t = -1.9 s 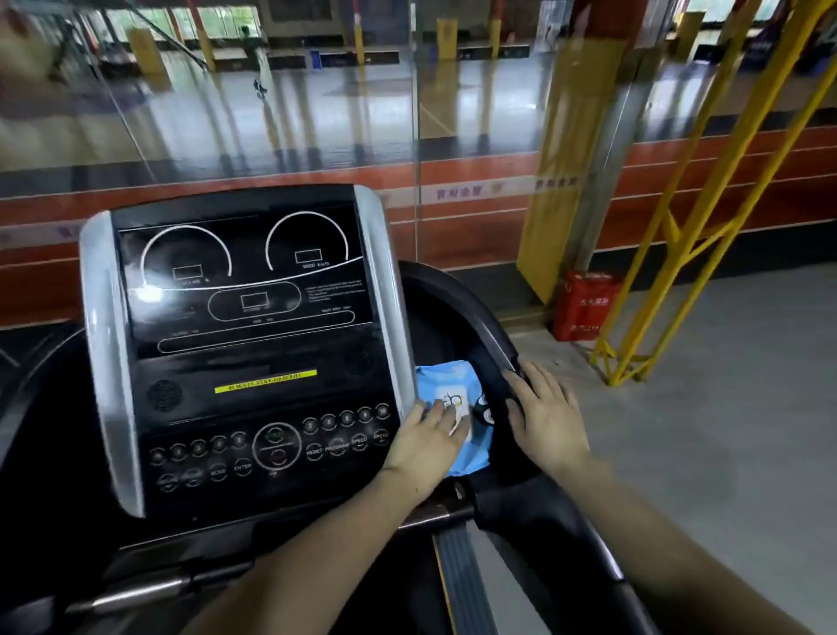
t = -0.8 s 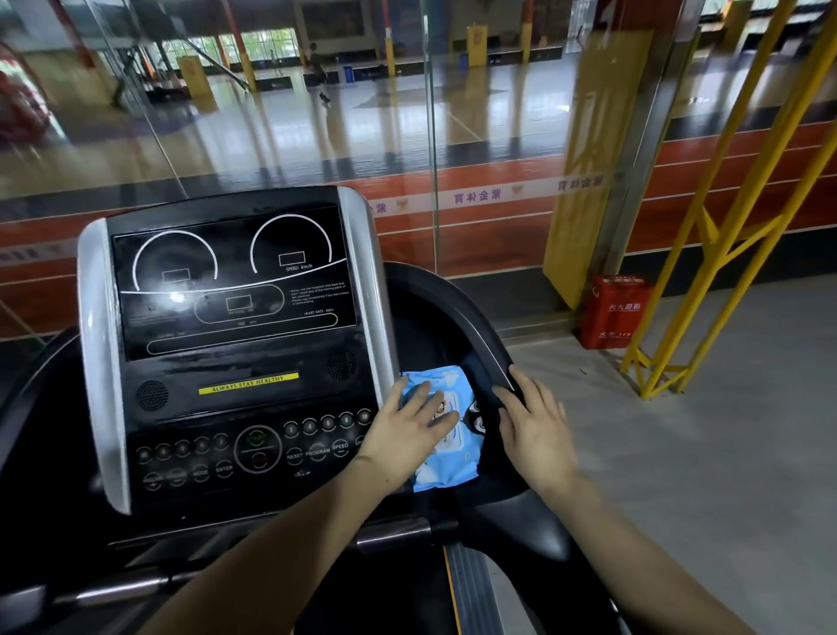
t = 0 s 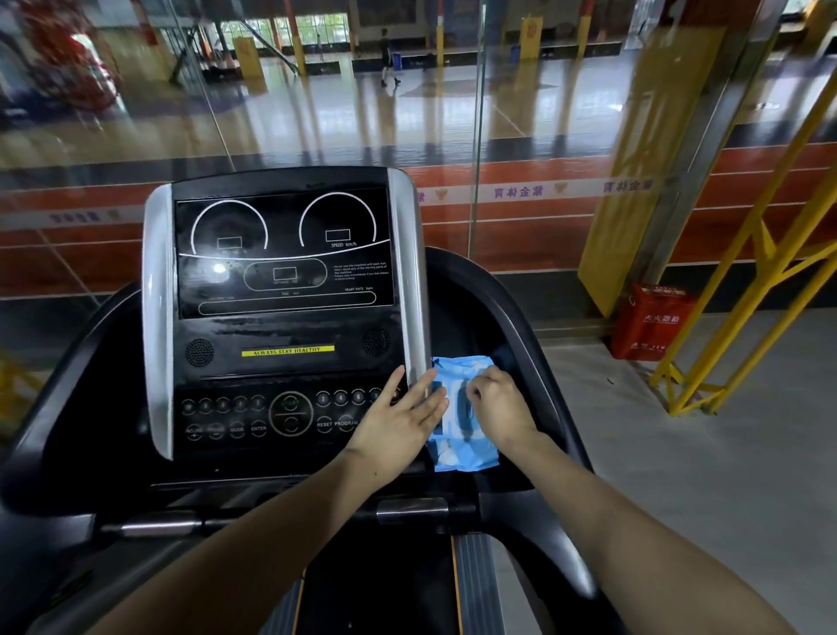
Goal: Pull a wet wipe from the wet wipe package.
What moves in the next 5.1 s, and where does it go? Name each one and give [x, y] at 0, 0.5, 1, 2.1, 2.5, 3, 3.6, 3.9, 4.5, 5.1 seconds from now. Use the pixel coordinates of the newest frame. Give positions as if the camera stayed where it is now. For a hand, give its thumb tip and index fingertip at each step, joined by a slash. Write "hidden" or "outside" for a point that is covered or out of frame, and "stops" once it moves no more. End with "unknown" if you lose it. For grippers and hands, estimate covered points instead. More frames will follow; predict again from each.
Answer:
right hand: [483, 397]/[477, 407] [479, 436]/[480, 447] [480, 405]/[481, 416] [478, 424]/[482, 412] [473, 404]/[475, 409] [478, 406]/[471, 386] [473, 409]/[475, 408] [480, 418]/[473, 404] [486, 412]/[480, 422] [488, 415]/[477, 413]

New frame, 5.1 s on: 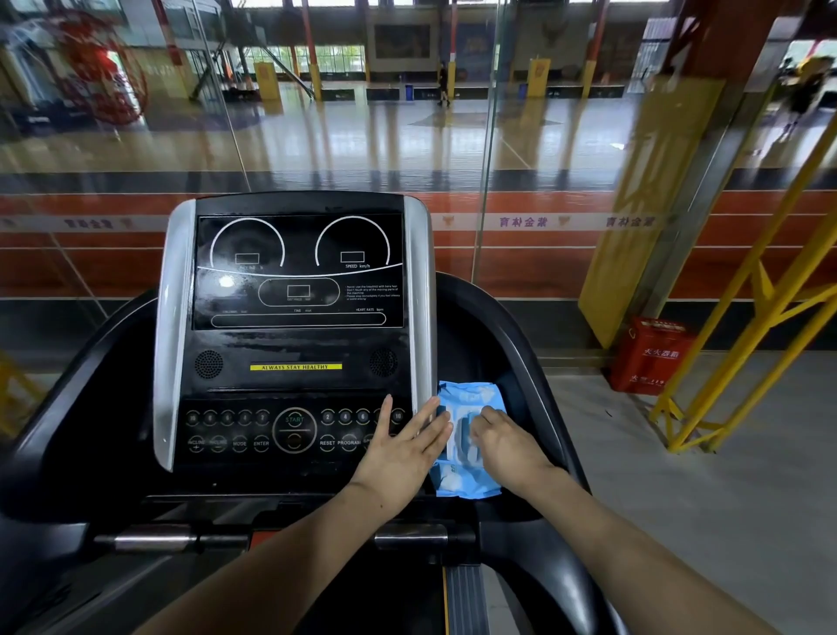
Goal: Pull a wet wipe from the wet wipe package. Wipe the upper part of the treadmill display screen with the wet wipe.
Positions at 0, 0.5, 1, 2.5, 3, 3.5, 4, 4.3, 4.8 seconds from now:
blue wet wipe package: [468, 439] [468, 439] [469, 441] [470, 438] [474, 438] [462, 410] stops
white wet wipe: hidden [469, 430] [478, 415] [489, 401] [520, 404] [496, 389] [407, 349] [321, 326] [231, 290]
left hand: [413, 457]/[448, 414] [409, 456]/[448, 415] [411, 455]/[448, 415] [431, 458]/[458, 417] [447, 469]/[475, 431] [459, 391]/[461, 371] [393, 331]/[392, 334] [304, 294]/[312, 317] [210, 257]/[204, 295]
right hand: [491, 442]/[479, 439] [493, 426]/[487, 424] [493, 390]/[492, 399] [476, 408]/[491, 400] [508, 403]/[518, 401] [499, 372]/[502, 361] [403, 310]/[421, 339] [325, 312]/[320, 299] [240, 269]/[235, 277]

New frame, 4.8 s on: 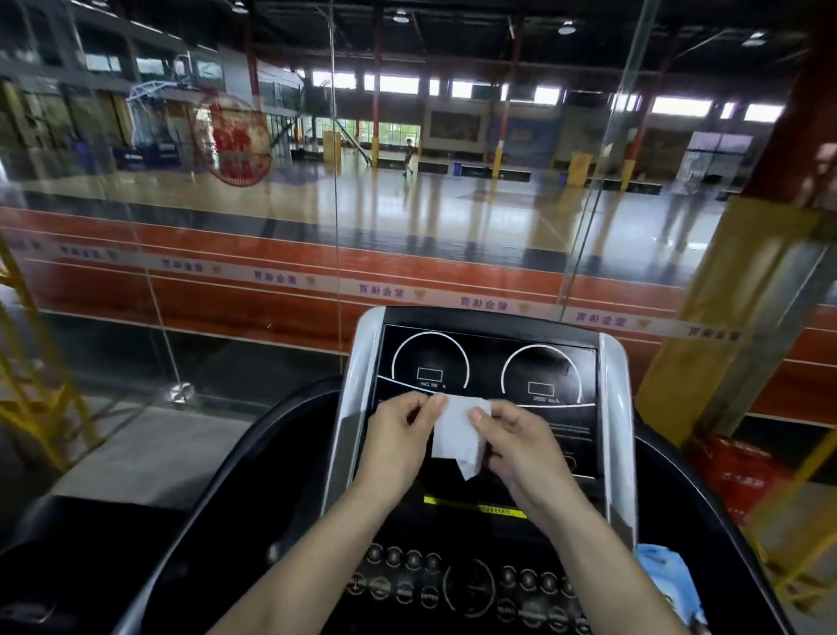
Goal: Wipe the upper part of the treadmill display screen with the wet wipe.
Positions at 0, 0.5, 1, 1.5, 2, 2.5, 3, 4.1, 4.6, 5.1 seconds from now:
white wet wipe: [459, 432] [425, 377] [410, 347] [443, 346] [469, 348] [447, 352] [444, 347] [574, 360] [578, 362] [574, 380]
left hand: [441, 393]/[427, 431] [372, 382]/[378, 368] [362, 380]/[363, 343] [361, 379]/[363, 341] [359, 378]/[362, 339] [375, 370]/[373, 334] [391, 354]/[385, 316] [397, 360]/[390, 320] stops
right hand: [472, 411]/[461, 417] [433, 359]/[430, 369] [392, 378]/[400, 347] [420, 377]/[434, 341] [444, 376]/[458, 339] [430, 377]/[439, 345] [425, 374]/[437, 343] [536, 377]/[574, 353] [529, 369]/[583, 355] [530, 398]/[575, 374]

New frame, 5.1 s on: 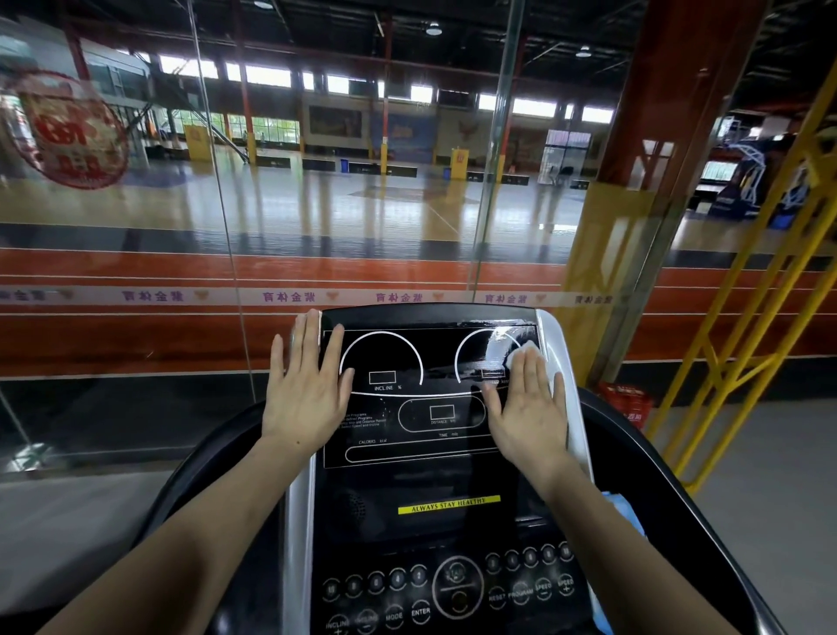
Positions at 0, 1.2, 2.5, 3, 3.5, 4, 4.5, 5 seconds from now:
white wet wipe: [526, 357] [524, 369] [432, 365] [351, 398] [352, 396] [373, 403] [402, 404] [483, 397]
left hand: [347, 368]/[331, 325] [341, 363]/[325, 327] [302, 392]/[303, 342] [306, 386]/[303, 343] [307, 391]/[302, 342] [316, 396]/[307, 355] [328, 396]/[307, 356] [349, 398]/[341, 354]
right hand: [490, 382]/[523, 351] [501, 395]/[522, 362] [406, 397]/[419, 357] [349, 446]/[337, 400] [345, 439]/[339, 396] [360, 441]/[363, 396] [386, 441]/[393, 398] [456, 421]/[472, 384]

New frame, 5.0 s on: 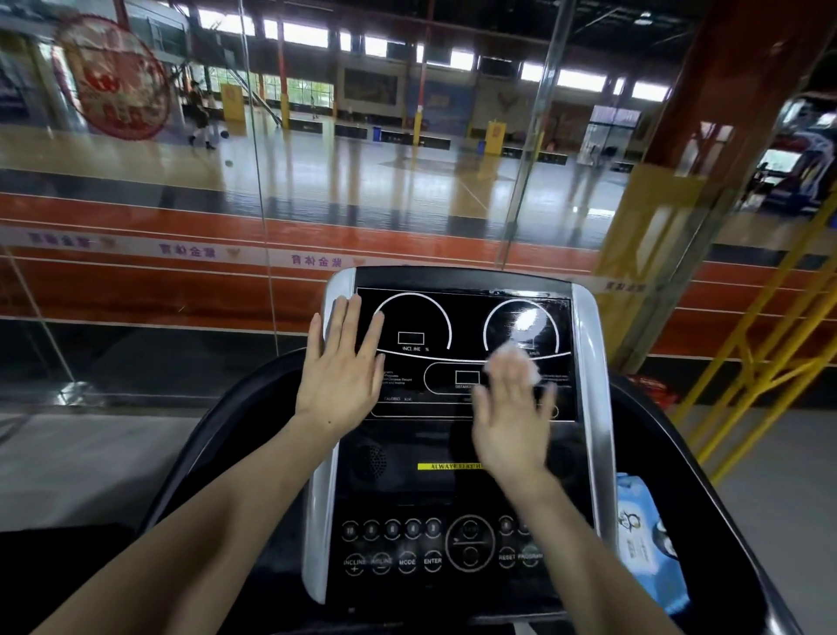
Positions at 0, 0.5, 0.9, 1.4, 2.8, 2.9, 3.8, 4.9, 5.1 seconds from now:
white wet wipe: [511, 365] [558, 393] [556, 349] [476, 385] [393, 337] [376, 367] [494, 412] [505, 409] [408, 408]
left hand: [378, 355]/[373, 311] [380, 359]/[376, 316] [379, 359]/[375, 318] [380, 360]/[374, 322] [332, 371]/[332, 327] [333, 372]/[331, 327] [330, 375]/[332, 325] [369, 387]/[375, 344] [336, 378]/[341, 333]
right hand: [483, 386]/[501, 353] [530, 419]/[557, 384] [532, 371]/[554, 340] [454, 420]/[467, 377] [375, 376]/[376, 336] [365, 411]/[361, 367] [493, 452]/[484, 410] [490, 446]/[492, 401] [398, 452]/[397, 404]

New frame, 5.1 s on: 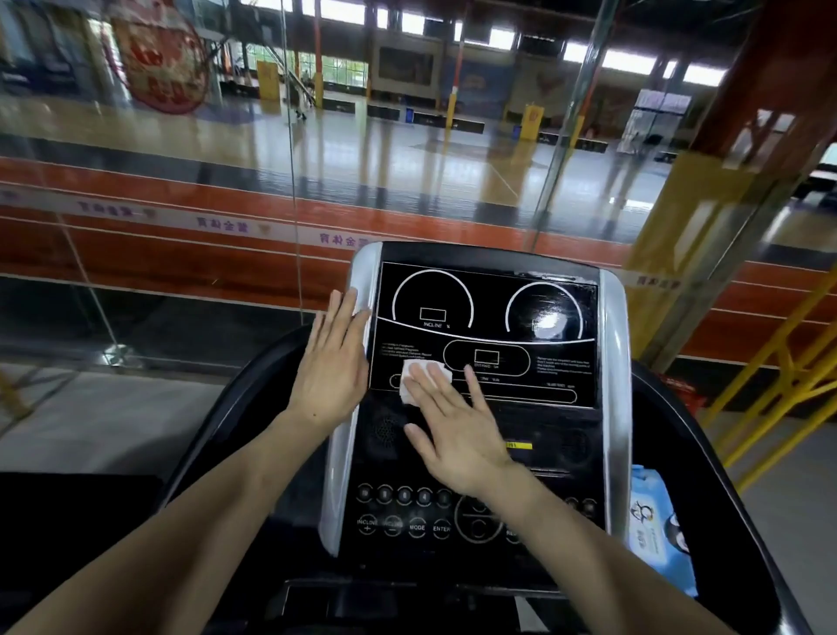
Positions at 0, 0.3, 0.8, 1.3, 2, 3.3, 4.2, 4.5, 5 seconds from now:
white wet wipe: [424, 381] [392, 367] [391, 338] [415, 281] [433, 302] [478, 311] [504, 382] [529, 290] [531, 376]
left hand: [355, 347]/[362, 305] [350, 324]/[351, 279] [351, 326]/[351, 279] [351, 329]/[353, 281] [374, 332]/[363, 290] [406, 332]/[403, 299] [435, 349]/[436, 315] [451, 341]/[451, 309] [469, 342]/[467, 310]
right hand: [412, 421]/[413, 376] [388, 409]/[380, 365] [384, 381]/[381, 337] [406, 318]/[407, 278] [419, 344]/[422, 301] [466, 354]/[468, 310] [500, 428]/[493, 381] [519, 327]/[519, 286] [528, 418]/[520, 371]

